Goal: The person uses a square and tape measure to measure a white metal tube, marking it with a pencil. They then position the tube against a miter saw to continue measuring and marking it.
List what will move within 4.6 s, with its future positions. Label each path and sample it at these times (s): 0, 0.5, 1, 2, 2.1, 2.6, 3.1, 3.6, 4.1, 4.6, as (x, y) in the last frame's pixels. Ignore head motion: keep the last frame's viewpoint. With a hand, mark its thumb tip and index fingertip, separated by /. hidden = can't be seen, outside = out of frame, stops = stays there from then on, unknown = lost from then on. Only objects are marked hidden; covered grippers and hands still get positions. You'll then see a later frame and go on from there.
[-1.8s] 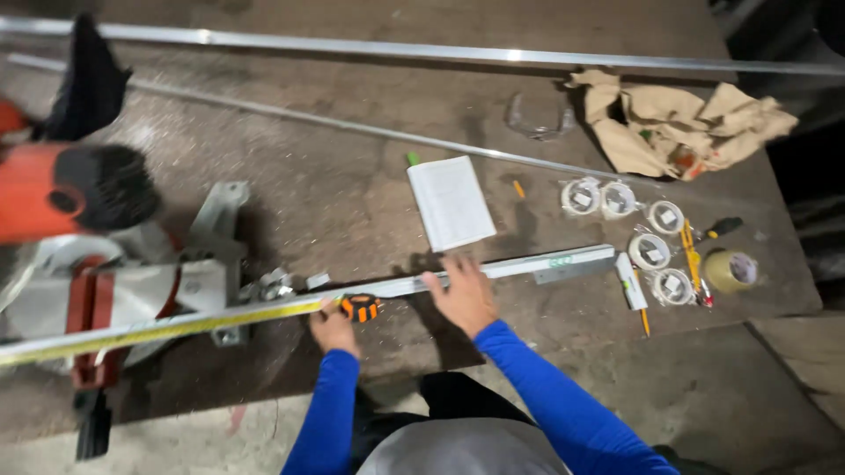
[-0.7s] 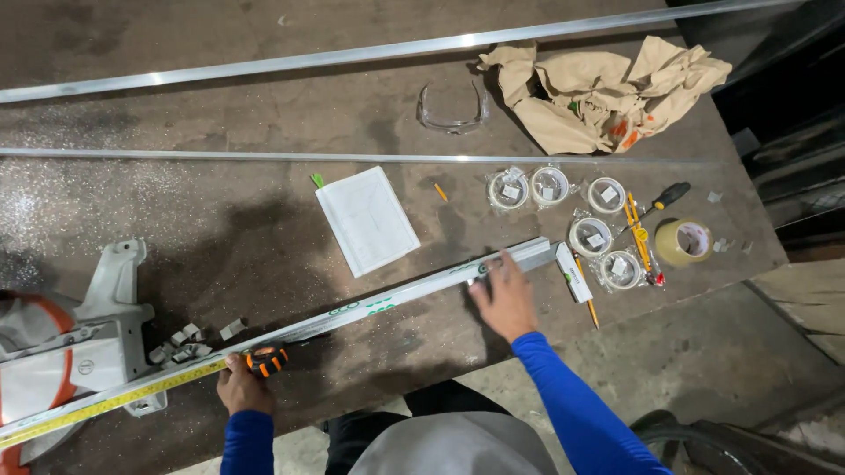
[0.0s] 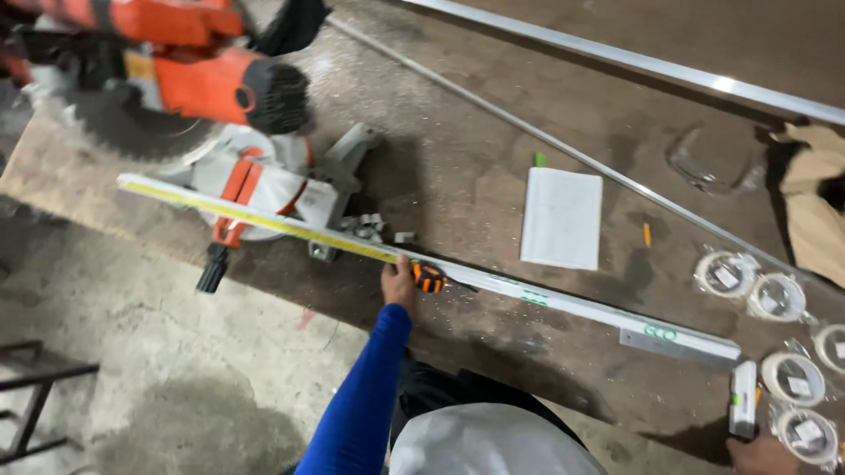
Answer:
white metal tube with green logos: (422, 260) (421, 258) (407, 253) (366, 237) (368, 237) (365, 235) (434, 258) (410, 252) (407, 250) (397, 246)
orange and black tape measure: (426, 277) (439, 276) (438, 275) (426, 260) (426, 259) (424, 261) (430, 262) (420, 259) stops
long yellow pencil: (758, 398) (728, 398) (462, 262) (435, 272) (436, 272) (421, 265) (446, 269) (455, 270) (450, 270) (445, 267)
left hand: (401, 256)/(407, 257) (409, 256)/(406, 256) (410, 255)/(410, 256) (412, 252)/(415, 248) (410, 253)/(414, 248) (406, 251)/(412, 251) (206, 230)/(208, 235) (136, 176)/(145, 173) (137, 176)/(136, 175) (132, 185)/(133, 183)
right hand: (728, 425)/(748, 424) (677, 400)/(683, 392) (416, 252)/(415, 248) (396, 265)/(406, 247) (403, 265)/(413, 248) (414, 255)/(426, 247) (415, 259)/(430, 255) (411, 258)/(427, 254) (405, 258)/(421, 255) (401, 253)/(414, 251)

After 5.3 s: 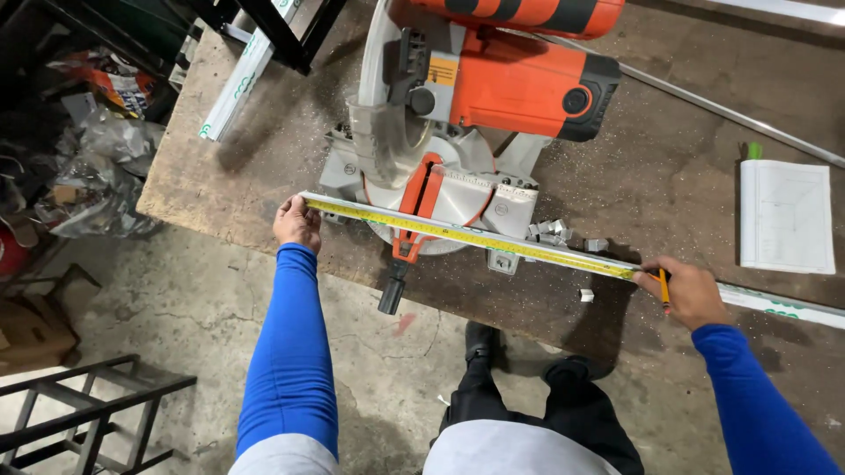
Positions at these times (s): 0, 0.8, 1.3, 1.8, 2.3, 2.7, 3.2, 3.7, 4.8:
white metal tube with green logos: (634, 268) (623, 261) (621, 260) (620, 260) (610, 258) (616, 260) (616, 258) (583, 252) (616, 256)
long yellow pencil: (664, 288) (664, 282) (672, 281) (669, 283) (631, 228) (634, 238) (629, 239) stops
left hand: (296, 196)/(294, 196) (321, 232)/(323, 237) (585, 255)/(579, 258) (587, 258)/(580, 257) (590, 258)/(580, 251) (591, 262)/(578, 252) (587, 260)/(576, 253) (593, 258)/(587, 270) (588, 254)/(586, 269)
right hand: (635, 277)/(645, 269) (638, 273)/(645, 268) (647, 272)/(656, 264) (645, 272)/(657, 261) (587, 231)/(580, 233) (586, 247)/(580, 244) stops

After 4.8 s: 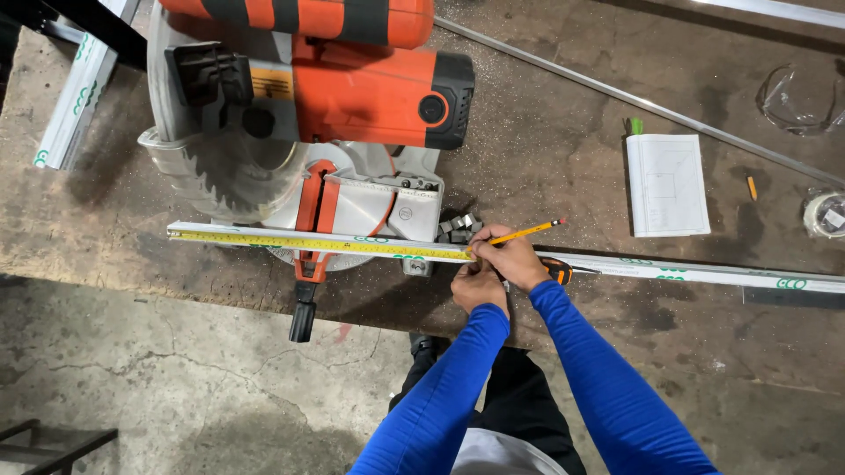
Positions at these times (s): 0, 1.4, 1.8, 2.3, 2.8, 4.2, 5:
white metal tube with green logos: (508, 255) (506, 255) (506, 255) (507, 255) (508, 255) (514, 260) (530, 262)
long yellow pencil: (518, 235) (516, 234) (516, 235) (523, 234) (518, 238) (525, 268) (532, 272)
left hand: (485, 254)/(486, 267) (486, 255)/(486, 268) (486, 255)/(485, 267) (487, 254)/(486, 266) (489, 257)/(488, 267) (488, 258)/(490, 269) (179, 249)/(177, 256)
right hand: (477, 248)/(474, 246) (474, 248)/(473, 247) (475, 249)/(473, 248) (481, 246)/(479, 243) (476, 250)/(475, 248) (512, 264)/(534, 258) (518, 264)/(540, 259)

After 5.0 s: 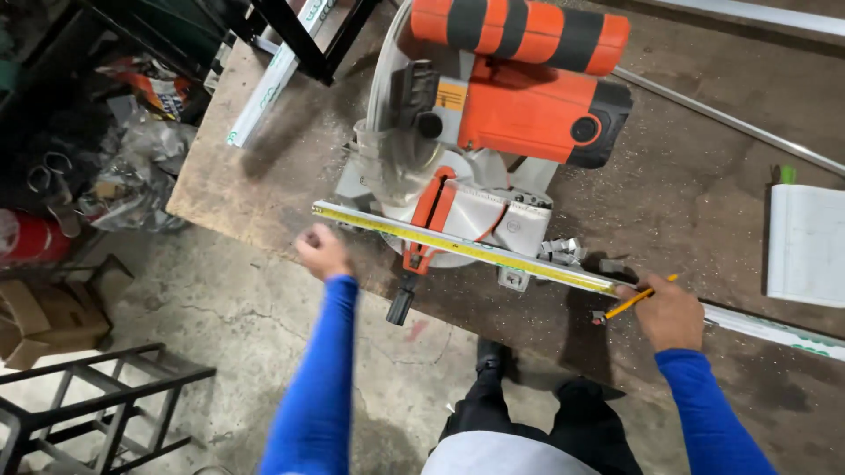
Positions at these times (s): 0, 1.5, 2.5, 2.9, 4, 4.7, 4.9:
left hand: (317, 225)/(313, 231) (305, 214)/(304, 210) (305, 209)/(307, 210) (296, 209)/(307, 212) (551, 271)/(534, 270) stops

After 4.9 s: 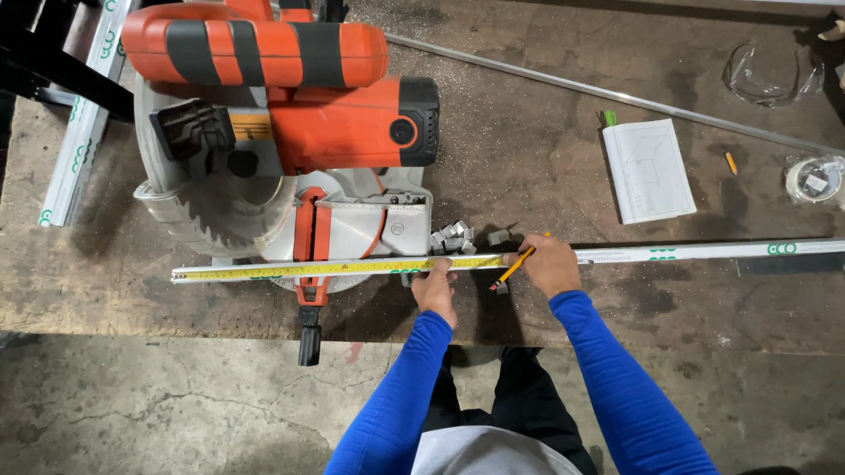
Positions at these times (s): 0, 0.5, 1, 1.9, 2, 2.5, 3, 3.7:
left hand: (448, 261)/(438, 261) (447, 261)/(437, 261) (446, 261)/(436, 261) (440, 265)/(436, 264) (421, 281)/(424, 281) (146, 262)/(154, 257) (162, 272)/(164, 272) (447, 266)/(439, 267)
right hand: (504, 259)/(524, 253) (501, 259)/(523, 253) (501, 260)/(523, 254) (517, 253)/(523, 250) (523, 252)/(521, 246) (501, 264)/(523, 258) stops

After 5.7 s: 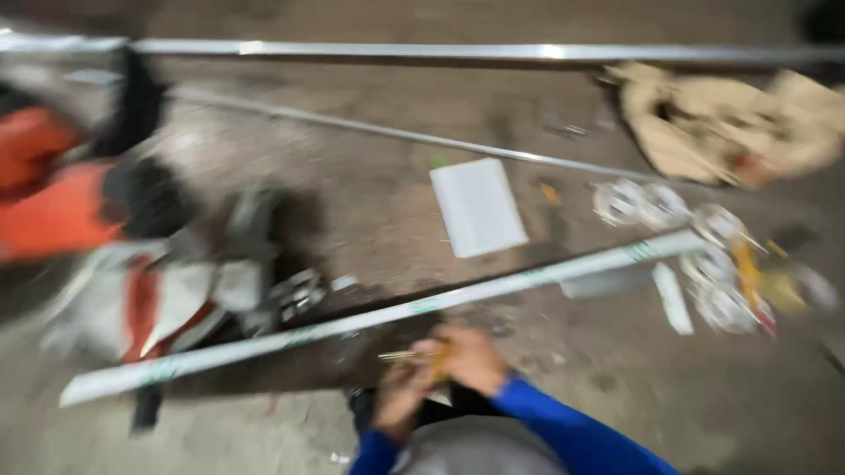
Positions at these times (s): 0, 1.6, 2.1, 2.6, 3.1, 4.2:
white metal tube with green logos: (396, 313) (428, 307) (411, 304) (423, 302) (428, 302) (430, 301)
orange and black tape measure: (436, 359) (569, 302) stops
long yellow pencil: (440, 359) hidden hidden hidden (389, 347) (413, 328)
metal try square with white handle: (623, 278) (398, 308) (365, 311) (360, 295) (352, 296) (351, 297)
left hand: (422, 372)/(425, 364) (349, 334)/(345, 317) (353, 375)/(358, 325) (360, 357)/(363, 325) (359, 352)/(368, 327) (358, 350)/(363, 326)
right hand: (431, 348)/(443, 346) (433, 373)/(427, 362) (367, 353)/(362, 348) (386, 332)/(383, 337) (386, 341)/(388, 340) (403, 321)/(399, 305)

